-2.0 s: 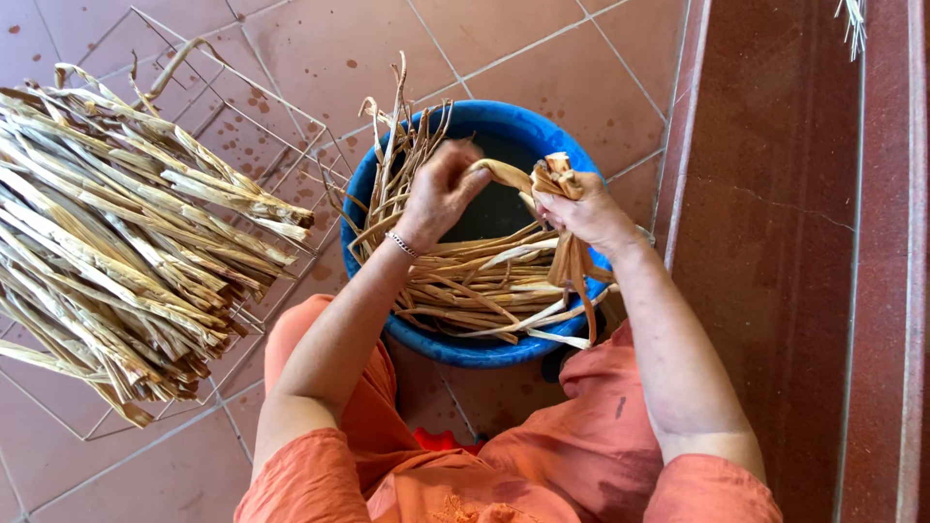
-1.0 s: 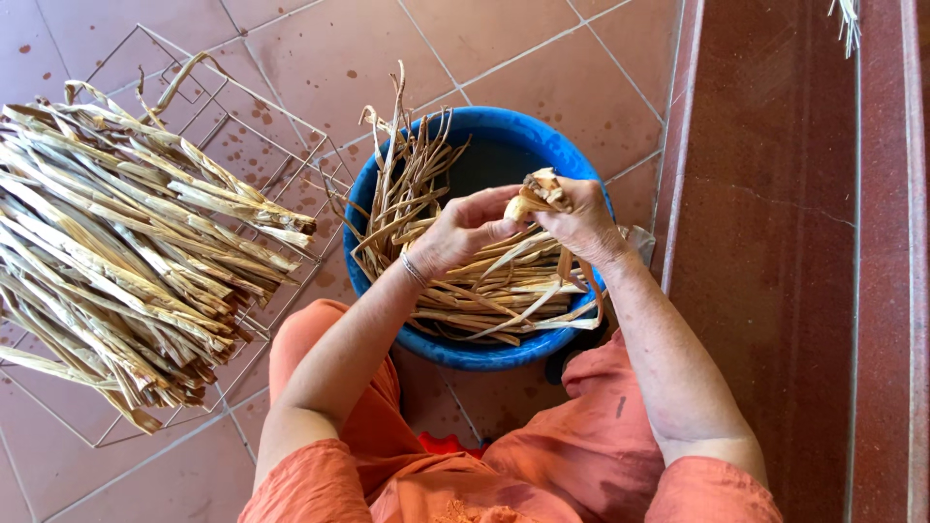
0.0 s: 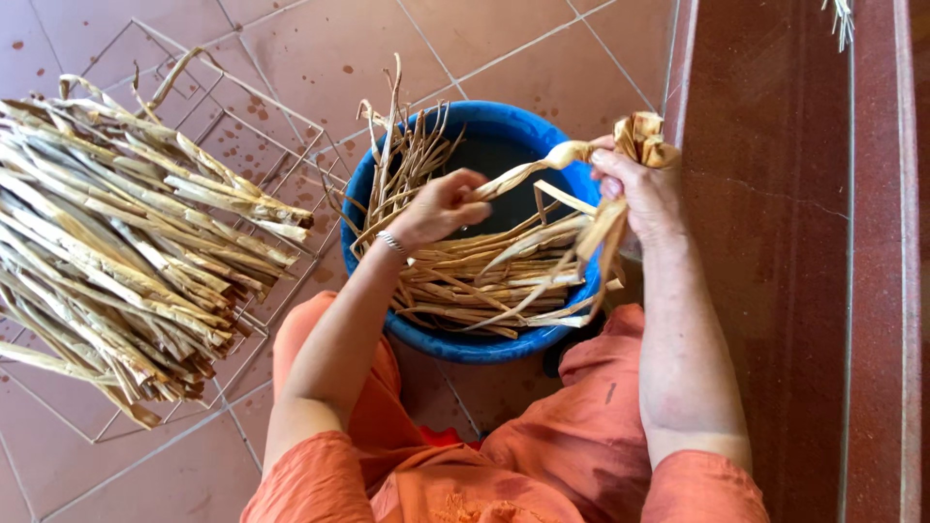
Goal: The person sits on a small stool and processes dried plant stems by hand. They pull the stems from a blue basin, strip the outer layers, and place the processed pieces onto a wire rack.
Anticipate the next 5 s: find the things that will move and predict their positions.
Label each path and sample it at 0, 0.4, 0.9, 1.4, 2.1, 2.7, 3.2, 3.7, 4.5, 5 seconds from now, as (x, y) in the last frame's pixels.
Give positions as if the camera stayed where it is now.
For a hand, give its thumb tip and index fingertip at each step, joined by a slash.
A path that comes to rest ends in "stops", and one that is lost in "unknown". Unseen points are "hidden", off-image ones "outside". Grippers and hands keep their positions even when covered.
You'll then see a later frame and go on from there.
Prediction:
bundle of dried plant stems: (622, 186) (576, 200) (579, 202) (571, 207) (560, 214) (548, 209) (591, 195) (637, 177) (659, 198) (664, 181)
left hand: (489, 208)/(490, 189) (484, 198)/(500, 175) (486, 188)/(483, 189) (487, 185)/(485, 175) (518, 219)/(531, 188) (514, 195)/(515, 191) (506, 191)/(504, 168) (520, 234)/(511, 236) (440, 220)/(442, 221) (457, 216)/(456, 219)
right hand: (597, 155)/(597, 148) (550, 191)/(553, 158) (555, 189)/(558, 174) (541, 205)/(542, 188) (535, 207)/(542, 189) (517, 196)/(530, 183) (588, 140)/(572, 140) (717, 109)/(699, 114) (784, 102)/(768, 93) (718, 106)/(711, 88)

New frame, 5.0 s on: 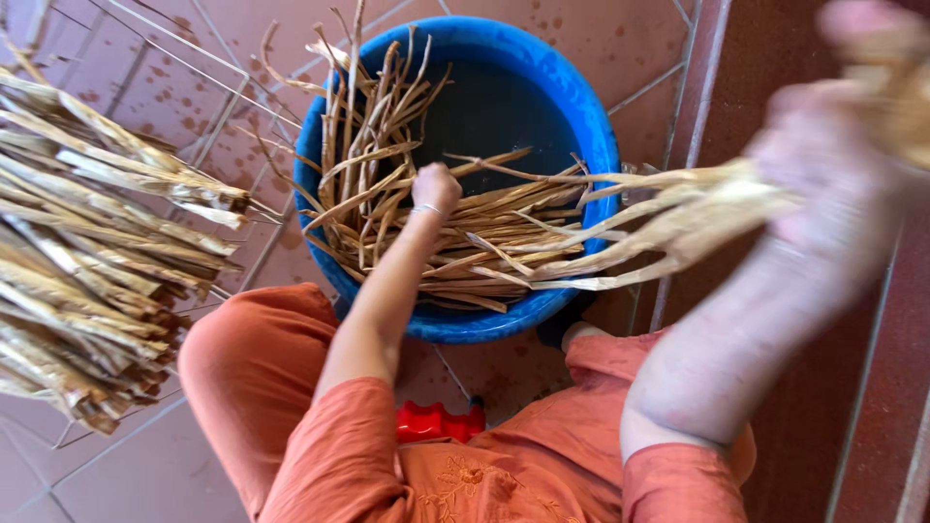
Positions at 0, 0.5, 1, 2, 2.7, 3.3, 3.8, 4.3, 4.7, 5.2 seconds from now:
bundle of dried plant stems: (734, 200) (592, 196) (555, 206) (652, 174) (713, 193) (676, 214) (677, 204) (629, 210) (627, 222) (575, 231)
single dried plant stem: (458, 171) (456, 156) (507, 180) (604, 237) (624, 272) hidden hidden hidden hidden hidden
single dried plant stem: hidden hidden hidden hidden hidden hidden (503, 194) (505, 140) (523, 180) (473, 176)
left hand: (447, 178)/(446, 180) (452, 161)/(464, 159) (516, 170)/(524, 162) (571, 285)/(560, 288) (559, 354)/(550, 354) (490, 241)/(499, 230) (501, 185)/(497, 181) (524, 134)/(525, 132) (512, 203)/(507, 166) (461, 179)/(469, 166)
right hand: (844, 94)/(834, 59) (584, 105)/(575, 103) (533, 142)/(522, 120) (749, 58)/(737, 68) (869, 83)/(844, 95) (776, 134)/(756, 134) (709, 143)/(738, 138) (630, 126)/(634, 118) (630, 145)/(641, 126) (539, 197)/(539, 173)

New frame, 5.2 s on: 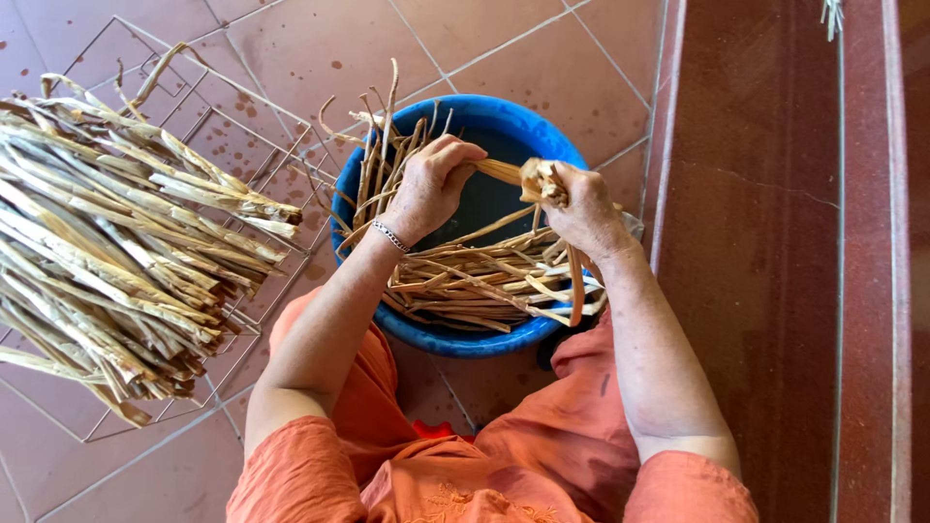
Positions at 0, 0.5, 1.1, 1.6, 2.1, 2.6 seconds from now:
bundle of dried plant stems: (561, 215) (577, 203) (572, 207) (570, 206) (559, 210) (616, 196)
single dried plant stem: (482, 166) (510, 193) (512, 193) (524, 189) (521, 187) (519, 176)
left hand: (474, 164)/(481, 153) (500, 198)/(500, 208) (503, 197)/(500, 195) (516, 196)/(528, 175) (520, 197)/(520, 181) (493, 194)/(496, 181)
right hand: (532, 187)/(532, 169) (553, 169)/(548, 155) (543, 181)/(543, 165) (539, 188)/(541, 172) (524, 186)/(533, 171) (594, 157)/(593, 147)

